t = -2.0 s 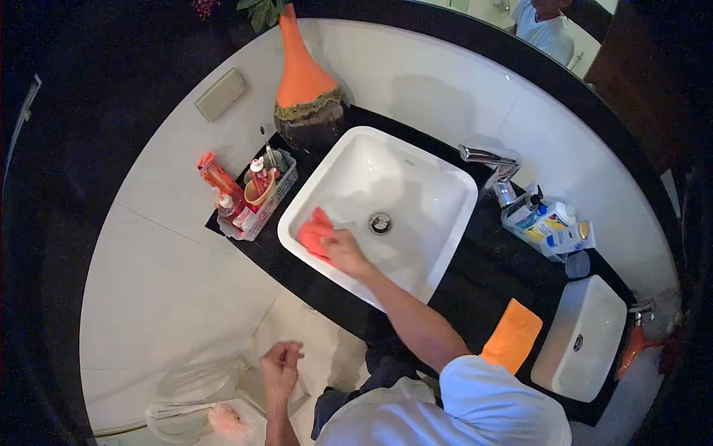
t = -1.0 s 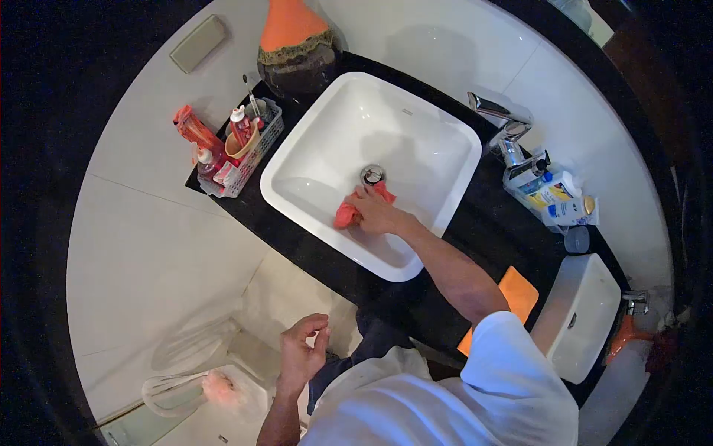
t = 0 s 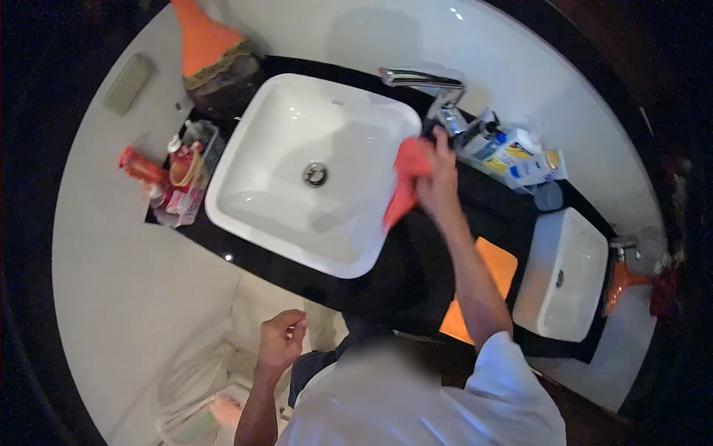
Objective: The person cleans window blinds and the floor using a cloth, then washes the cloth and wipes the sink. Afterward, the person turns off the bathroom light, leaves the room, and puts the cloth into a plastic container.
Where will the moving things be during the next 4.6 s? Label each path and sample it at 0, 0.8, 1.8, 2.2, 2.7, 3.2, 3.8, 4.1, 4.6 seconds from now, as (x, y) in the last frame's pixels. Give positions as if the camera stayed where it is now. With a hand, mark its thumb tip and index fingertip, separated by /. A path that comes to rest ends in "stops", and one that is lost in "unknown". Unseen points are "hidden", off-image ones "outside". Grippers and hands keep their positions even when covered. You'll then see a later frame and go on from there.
red cleaning cloth: (409, 176) (285, 332) (256, 430) outside outside outside outside outside outside
left hand: (303, 322)/(304, 318) (289, 416)/(289, 421) outside outside/(407, 443) (443, 433)/(440, 432) (489, 425)/(487, 421) (530, 414)/(530, 410) (547, 402)/(547, 399) outside
right hand: (419, 182)/(412, 150) (291, 337)/(277, 328) (246, 432)/(244, 429) outside outside outside outside outside outside

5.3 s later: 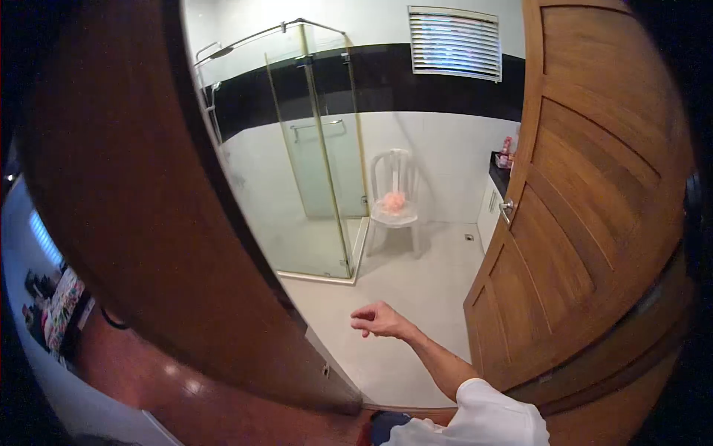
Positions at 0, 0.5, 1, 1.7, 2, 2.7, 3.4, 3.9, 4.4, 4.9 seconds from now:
red cleaning cloth: hidden hidden hidden hidden hidden outside outside outside (130, 421) (98, 375)
left hand: (311, 421)/(314, 425) (302, 408)/(305, 413) (303, 418)/(307, 423) (299, 391)/(299, 395) (301, 394)/(301, 398) outside outside outside (127, 415)/(130, 422) (98, 372)/(100, 377)
right hand: (352, 328)/(352, 322) (290, 227)/(277, 222) (282, 278)/(268, 267) (273, 274)/(267, 279) (273, 276)/(272, 285) (311, 309)/(314, 308) (236, 433)/(244, 439) (161, 375)/(172, 390) (128, 337)/(133, 344) (119, 328)/(121, 328)

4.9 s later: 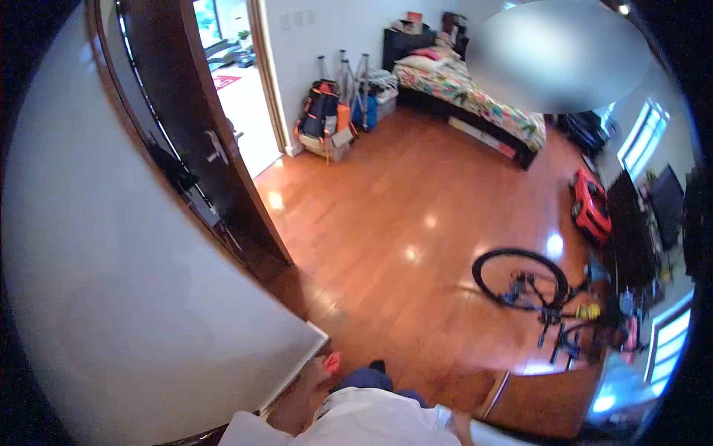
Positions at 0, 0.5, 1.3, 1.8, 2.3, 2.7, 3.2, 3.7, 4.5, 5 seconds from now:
red cleaning cloth: (332, 362) (352, 201) (256, 117) (228, 132) (197, 106) (197, 91) (200, 84) (213, 65) (253, 48) (279, 36)
left hand: (336, 369)/(329, 366) (352, 209)/(351, 201) (258, 117)/(255, 118) (227, 130)/(229, 133) (197, 105)/(197, 107) (198, 90)/(197, 92) (201, 83)/(200, 85) (214, 64)/(213, 66) (253, 48)/(253, 48) (280, 36)/(280, 36)
right hand: (451, 401)/(450, 407) (435, 266)/(434, 273) (339, 141)/(341, 144) (254, 102)/(257, 104) (252, 97)/(254, 99) (241, 89)/(240, 89) (237, 77)/(236, 78) (243, 73)/(243, 74) (263, 58)/(261, 59) (298, 39)/(298, 41)

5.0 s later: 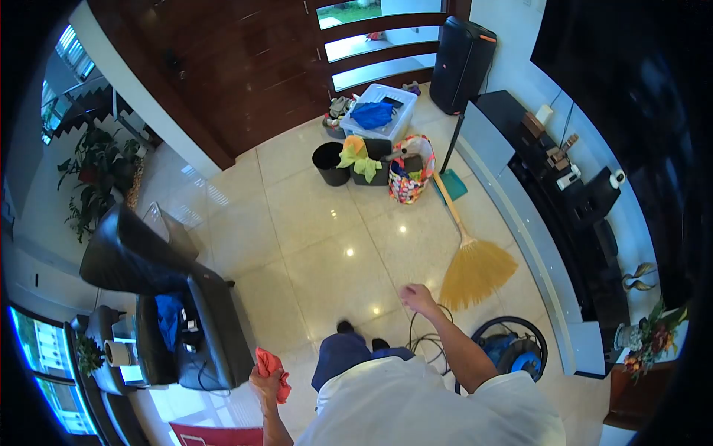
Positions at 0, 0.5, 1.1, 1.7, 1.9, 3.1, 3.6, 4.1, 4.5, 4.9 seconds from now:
red cleaning cloth: (273, 372) (318, 103) (349, 58) (364, 69) (354, 47) (340, 47) (371, 50) (346, 57) hidden hidden
left hand: (277, 368)/(269, 364) (325, 157)/(319, 141) (343, 92)/(344, 93) (363, 112)/(360, 114) (357, 100)/(356, 101) (336, 76)/(340, 76) (359, 71)/(361, 72) (313, 108)/(316, 112) (267, 126)/(269, 127) (255, 177)/(259, 174)
right hand: (401, 293)/(402, 296) (346, 150)/(340, 154) (364, 122)/(363, 129) (364, 156)/(368, 165) (356, 109)/(371, 109) (342, 96)/(342, 100) (301, 109)/(301, 116) (250, 137)/(250, 142) (203, 152)/(205, 149) (202, 134)/(205, 133)

